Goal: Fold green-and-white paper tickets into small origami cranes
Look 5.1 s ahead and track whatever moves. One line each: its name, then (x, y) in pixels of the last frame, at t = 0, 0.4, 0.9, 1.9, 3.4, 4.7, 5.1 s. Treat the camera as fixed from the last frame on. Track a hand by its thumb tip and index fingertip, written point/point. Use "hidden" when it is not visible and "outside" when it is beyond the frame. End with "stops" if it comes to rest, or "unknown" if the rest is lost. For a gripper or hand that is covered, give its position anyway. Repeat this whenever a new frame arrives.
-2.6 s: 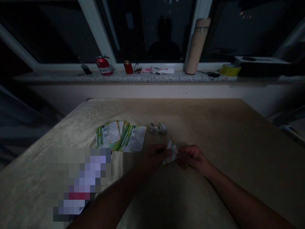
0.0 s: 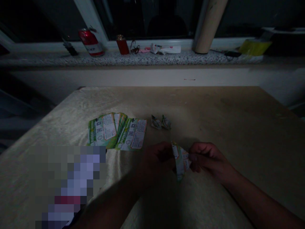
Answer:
partly folded green-and-white paper ticket: (181, 160) (178, 165) (175, 165) (183, 148) (185, 154) (187, 163) (187, 164)
left hand: (184, 160)/(181, 155) (184, 165)/(180, 157) (187, 166)/(180, 156) (183, 171)/(181, 154) (182, 165)/(183, 164) (183, 161)/(179, 168) (183, 161)/(174, 164)
right hand: (190, 157)/(193, 163) (186, 161)/(190, 166) (178, 176)/(175, 167) (187, 160)/(185, 164) (188, 168)/(189, 161) (187, 156)/(192, 161) (186, 156)/(193, 162)

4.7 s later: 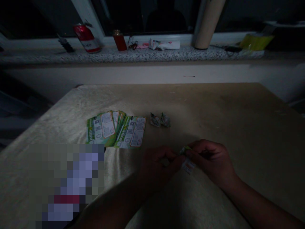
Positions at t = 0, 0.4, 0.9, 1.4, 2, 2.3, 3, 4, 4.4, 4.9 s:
partly folded green-and-white paper ticket: (187, 160) (186, 161) (186, 161) (183, 154) (184, 157) (179, 158) (181, 154) (185, 153) (182, 155) (181, 152)
left hand: (183, 158)/(178, 165) (182, 158)/(173, 161) (181, 158)/(177, 151) (174, 150)/(176, 152) (179, 156)/(179, 160) (178, 153)/(176, 159) (176, 148)/(175, 154) (185, 161)/(185, 162) (182, 159)/(184, 170) (181, 158)/(176, 166)
right hand: (186, 153)/(192, 158) (186, 153)/(192, 159) (186, 154)/(198, 158) (182, 158)/(187, 144) (183, 158)/(187, 144) (183, 155)/(186, 148) (181, 154)/(183, 156) (183, 158)/(188, 163) (184, 163)/(187, 176) (185, 157)/(189, 173)

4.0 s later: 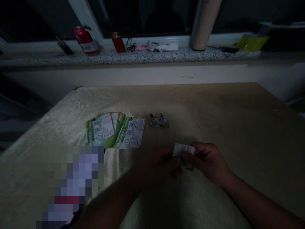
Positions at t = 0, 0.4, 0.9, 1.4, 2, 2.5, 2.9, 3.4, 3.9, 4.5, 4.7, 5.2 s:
partly folded green-and-white paper ticket: (184, 153) (180, 155) (180, 152) (180, 151) (183, 155) (181, 153) (188, 163) (183, 164) (182, 161) (180, 158) stops
left hand: (184, 160)/(184, 162) (181, 159)/(182, 169) (180, 158)/(175, 166) (182, 157)/(176, 169) (186, 161)/(179, 174) (185, 160)/(178, 173) (185, 170)/(177, 179) (183, 170)/(177, 178) (183, 166)/(174, 178) (181, 166)/(172, 177) (182, 167)/(174, 178) (180, 167)/(173, 175)
right hand: (181, 158)/(186, 163) (182, 163)/(185, 175) (183, 157)/(188, 173) (185, 155)/(194, 170) (188, 156)/(197, 172) (186, 153)/(194, 167) (182, 165)/(180, 164) (183, 164)/(180, 167) (184, 159)/(180, 163) (181, 157)/(179, 161) (182, 158)/(180, 161) (182, 158)/(177, 159)

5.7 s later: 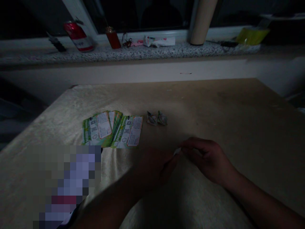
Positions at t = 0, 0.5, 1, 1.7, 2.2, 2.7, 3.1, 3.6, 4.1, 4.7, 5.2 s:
partly folded green-and-white paper ticket: (178, 152) (178, 153) (179, 153) (177, 149) (177, 149) (179, 149) (181, 151) (179, 153) (178, 158) (176, 170) (180, 149)
left hand: (178, 158)/(168, 170) (177, 155)/(176, 167) (179, 157)/(174, 169) (178, 156)/(175, 170) (177, 156)/(175, 170) (180, 162)/(176, 174) (183, 164)/(180, 175) (180, 163)/(178, 174) (177, 158)/(172, 174) (180, 156)/(177, 163) (175, 159)/(172, 142)
right hand: (183, 150)/(178, 151) (184, 149)/(183, 154) (185, 148)/(184, 156) (183, 155)/(186, 168) (185, 157)/(190, 174) (187, 158)/(189, 171) (185, 162)/(188, 178) (184, 164)/(189, 180) (184, 168)/(192, 184) (179, 173)/(191, 187) (188, 145)/(191, 159)

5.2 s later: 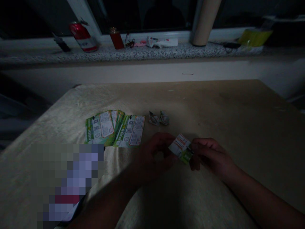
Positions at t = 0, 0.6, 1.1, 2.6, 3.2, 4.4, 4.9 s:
left hand: (177, 159)/(174, 142) (178, 160)/(174, 153) (176, 154)/(172, 153) (178, 167)/(176, 144) (180, 169)/(178, 144) (182, 161)/(179, 140) (183, 160)/(176, 137)
right hand: (190, 145)/(193, 159) (188, 150)/(189, 164) (186, 164)/(184, 164) (188, 158)/(185, 150) (189, 155)/(186, 151) (190, 150)/(188, 151) (190, 146)/(188, 149)

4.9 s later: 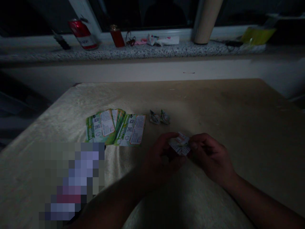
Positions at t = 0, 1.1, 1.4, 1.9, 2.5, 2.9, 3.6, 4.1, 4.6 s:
partly folded green-and-white paper ticket: (180, 145) (174, 147) (174, 149) (182, 153) (183, 151) (185, 151) (184, 149) (185, 152) (185, 153)
left hand: (184, 159)/(177, 136) (177, 155)/(175, 136) (174, 152)/(172, 134) (180, 161)/(185, 145) (179, 162)/(192, 155) (178, 158)/(184, 151) (176, 149)/(175, 151) (177, 149)/(176, 155) (177, 149)/(176, 155)
right hand: (191, 145)/(190, 148) (186, 155)/(183, 152) (186, 155)/(183, 154) (193, 151)/(189, 151) (193, 155)/(188, 152) (192, 157)/(191, 153) (192, 147)/(192, 151) (191, 146)/(194, 154) (191, 146)/(195, 154)

